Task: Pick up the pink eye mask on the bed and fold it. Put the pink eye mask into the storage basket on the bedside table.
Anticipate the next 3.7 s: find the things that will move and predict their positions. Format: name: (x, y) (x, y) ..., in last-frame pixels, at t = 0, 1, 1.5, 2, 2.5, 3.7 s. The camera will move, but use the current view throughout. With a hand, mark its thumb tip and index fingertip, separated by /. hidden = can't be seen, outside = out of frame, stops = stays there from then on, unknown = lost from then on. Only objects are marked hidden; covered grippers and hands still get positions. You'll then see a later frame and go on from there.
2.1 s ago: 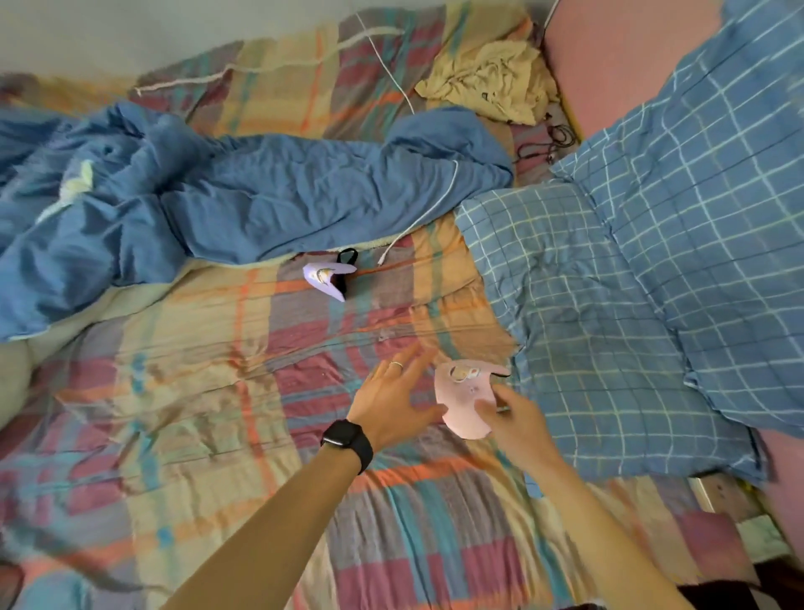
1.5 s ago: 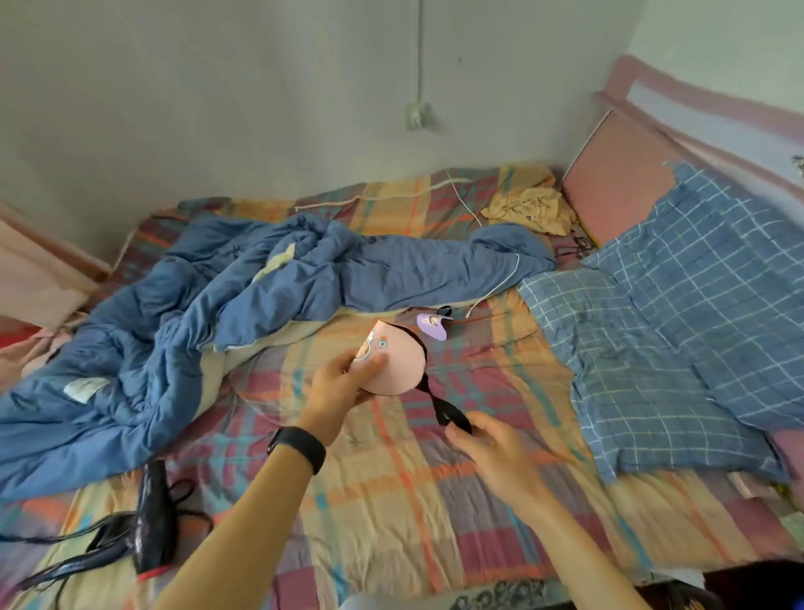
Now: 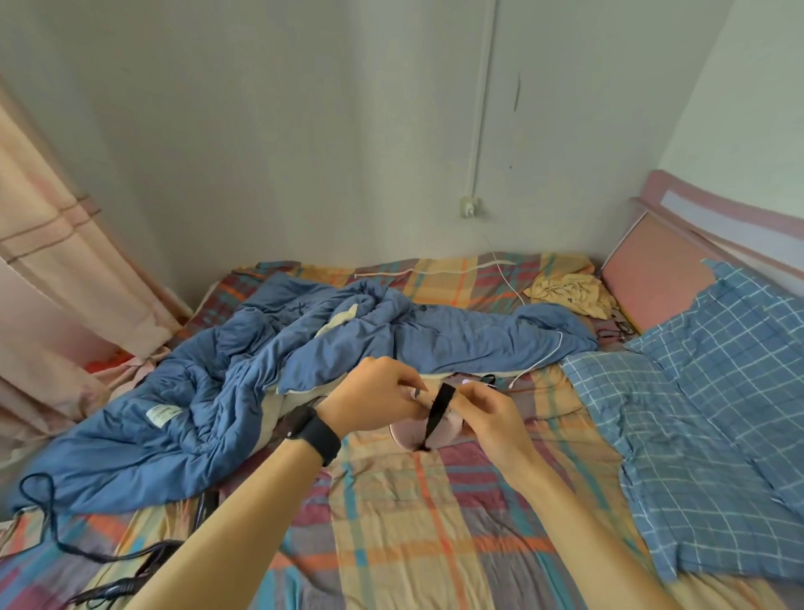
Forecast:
pink eye mask: (425, 428) (322, 516) outside hidden outside outside
left hand: (429, 408)/(425, 405) (298, 539)/(296, 541) outside unknown
right hand: (444, 394)/(446, 411) (356, 511)/(352, 521) outside unknown

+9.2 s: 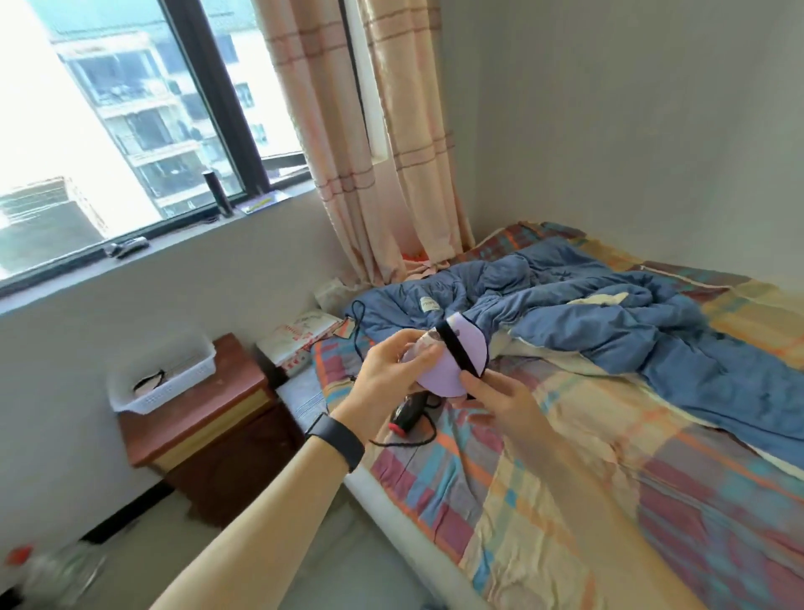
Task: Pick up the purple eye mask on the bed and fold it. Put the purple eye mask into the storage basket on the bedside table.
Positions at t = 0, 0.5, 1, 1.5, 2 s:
purple eye mask: (452, 355) (344, 387) (170, 403) (93, 388) (152, 351)
left hand: (441, 349)/(441, 347) (326, 389)/(326, 387) (148, 399)/(149, 398) (66, 402)/(73, 401) (88, 381)/(78, 371)
right hand: (460, 375)/(453, 387) (370, 394)/(377, 402) (192, 394)/(201, 384) (103, 373)/(106, 368) (156, 339)/(158, 341)

